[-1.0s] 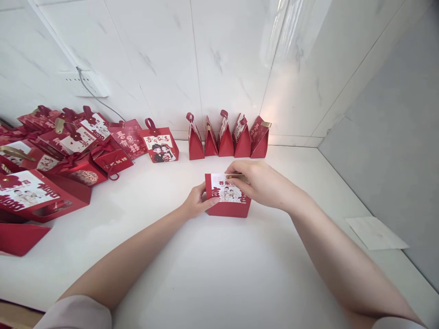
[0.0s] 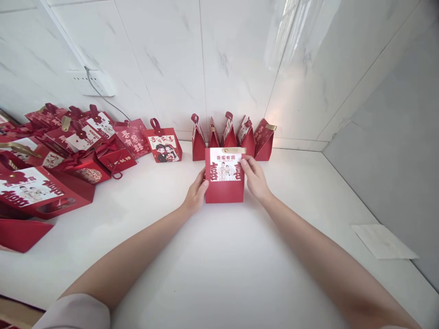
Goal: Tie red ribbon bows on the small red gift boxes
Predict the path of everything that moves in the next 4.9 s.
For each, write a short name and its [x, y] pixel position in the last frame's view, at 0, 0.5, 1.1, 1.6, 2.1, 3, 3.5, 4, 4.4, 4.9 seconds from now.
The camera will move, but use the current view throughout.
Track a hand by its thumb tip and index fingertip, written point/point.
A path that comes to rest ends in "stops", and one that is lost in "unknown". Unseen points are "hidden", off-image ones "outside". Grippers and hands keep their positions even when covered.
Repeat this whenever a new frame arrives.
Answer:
red gift bag with white cartoon card and gold handle: [224, 175] [237, 188] [214, 170] [216, 186] [212, 182] [214, 186] [218, 182] [222, 201] [219, 203] [223, 169]
left hand: [207, 180]/[209, 166] [218, 193]/[221, 174] [196, 171]/[201, 167] [200, 170]/[204, 163] [201, 173]/[204, 164] [204, 177]/[205, 167] [204, 177]/[207, 163] [213, 184]/[229, 185] [221, 183]/[225, 174] [218, 186]/[219, 177]
right hand: [242, 160]/[236, 160] [250, 148]/[244, 154] [228, 176]/[223, 172] [234, 170]/[233, 162] [233, 171]/[225, 174] [233, 171]/[227, 172] [235, 172]/[237, 185] [234, 175]/[237, 187] [227, 186]/[243, 190] [231, 178]/[233, 183]

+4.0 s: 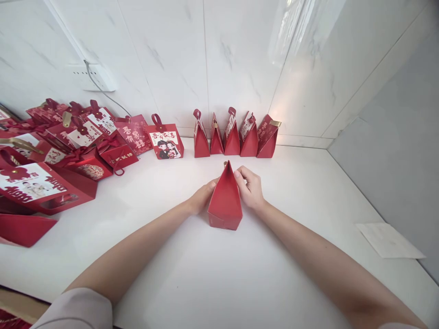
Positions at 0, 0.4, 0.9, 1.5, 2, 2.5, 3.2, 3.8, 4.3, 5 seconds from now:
red gift bag with white cartoon card and gold handle: [225, 198] [222, 200] [226, 166] [222, 160] [223, 160] [212, 160] [214, 163] [210, 164] [205, 162] [229, 161]
left hand: [215, 181]/[231, 182] [224, 180]/[227, 171] [220, 183]/[222, 174] [219, 183]/[210, 170] [221, 184]/[203, 161] [221, 184]/[205, 161] [199, 168]/[205, 162] [195, 164]/[204, 161] [197, 167]/[206, 168] [202, 176]/[199, 161]
right hand: [237, 172]/[240, 184] [230, 183]/[247, 187] [234, 175]/[236, 181] [226, 184]/[230, 190] [233, 168]/[240, 153] [224, 185]/[221, 176] [230, 173]/[227, 163] [237, 168]/[226, 174] [232, 173]/[225, 177] [230, 174]/[242, 155]

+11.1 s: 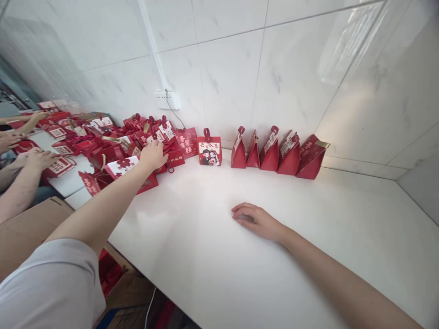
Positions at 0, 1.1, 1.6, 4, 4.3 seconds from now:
small red gift box with ribbon bow and cord handles: [174, 156] [230, 189] [289, 210] [268, 200] [266, 204]
left hand: [169, 155]/[163, 147] [223, 173]/[217, 171] [275, 197]/[272, 186] [260, 194]/[243, 196] [258, 196]/[244, 197]
right hand: [240, 220]/[234, 221] [266, 183]/[264, 180] [301, 185]/[294, 178] [259, 232]/[255, 231] unknown

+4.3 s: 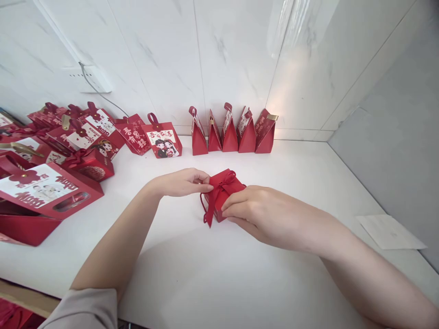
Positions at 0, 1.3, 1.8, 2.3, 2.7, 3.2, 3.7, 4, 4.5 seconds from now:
small red gift box with ribbon bow and cord handles: [225, 194] [220, 201] [220, 202] [222, 202] [223, 206] stops
left hand: [213, 188]/[201, 192] [220, 187]/[201, 192] [221, 198]/[200, 191] unknown

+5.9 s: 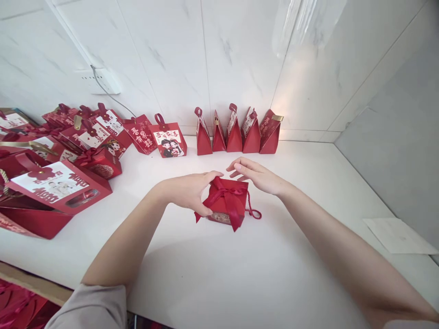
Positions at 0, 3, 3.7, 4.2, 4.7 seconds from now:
small red gift box with ribbon bow and cord handles: [227, 201] [220, 167] [220, 168] [225, 169] [221, 167]
right hand: [236, 164]/[230, 172] [231, 173]/[225, 176] [234, 175]/[225, 172] [233, 172]/[227, 159] [235, 177]/[229, 159]

